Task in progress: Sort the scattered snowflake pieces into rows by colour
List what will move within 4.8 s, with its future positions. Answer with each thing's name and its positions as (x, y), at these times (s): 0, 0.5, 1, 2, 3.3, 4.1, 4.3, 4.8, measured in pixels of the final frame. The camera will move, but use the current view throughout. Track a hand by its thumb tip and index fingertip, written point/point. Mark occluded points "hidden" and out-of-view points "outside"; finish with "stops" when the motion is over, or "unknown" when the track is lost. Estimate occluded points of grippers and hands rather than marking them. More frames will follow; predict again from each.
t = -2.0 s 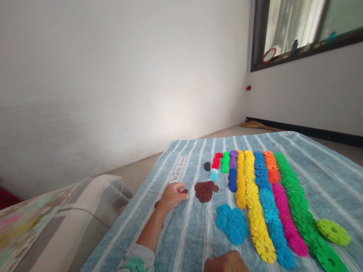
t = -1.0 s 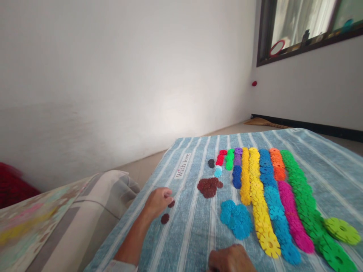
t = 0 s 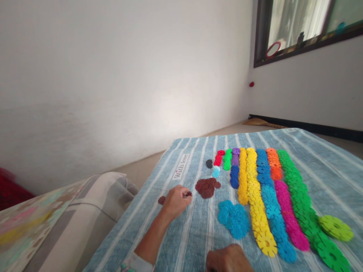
brown snowflake piece: (188, 194) (197, 186) hidden hidden hidden hidden hidden hidden
brown snowflake piece: (163, 220) (163, 220) (163, 220) (163, 220) (163, 219) (195, 188) (196, 192) (196, 192)
left hand: (188, 197)/(190, 198) (199, 188)/(198, 185) (163, 203)/(165, 202) (168, 202)/(167, 199) (165, 226)/(165, 223) (196, 194)/(196, 187) (192, 191)/(191, 184) (164, 204)/(166, 201)

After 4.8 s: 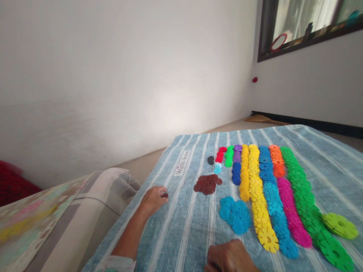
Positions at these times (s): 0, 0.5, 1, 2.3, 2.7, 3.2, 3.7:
brown snowflake piece: (165, 196) (175, 190) (197, 180) hidden hidden hidden hidden
left hand: (165, 199)/(167, 197) (177, 194)/(178, 189) (199, 181)/(198, 177) (183, 193)/(183, 193) (184, 192)/(184, 192) (183, 194)/(184, 194) (182, 195)/(184, 195)
right hand: (210, 270)/(214, 270) (209, 269)/(214, 270) (208, 269)/(213, 270) (203, 258)/(211, 255) (206, 252)/(215, 253) (210, 262)/(213, 264) (223, 253)/(226, 263)

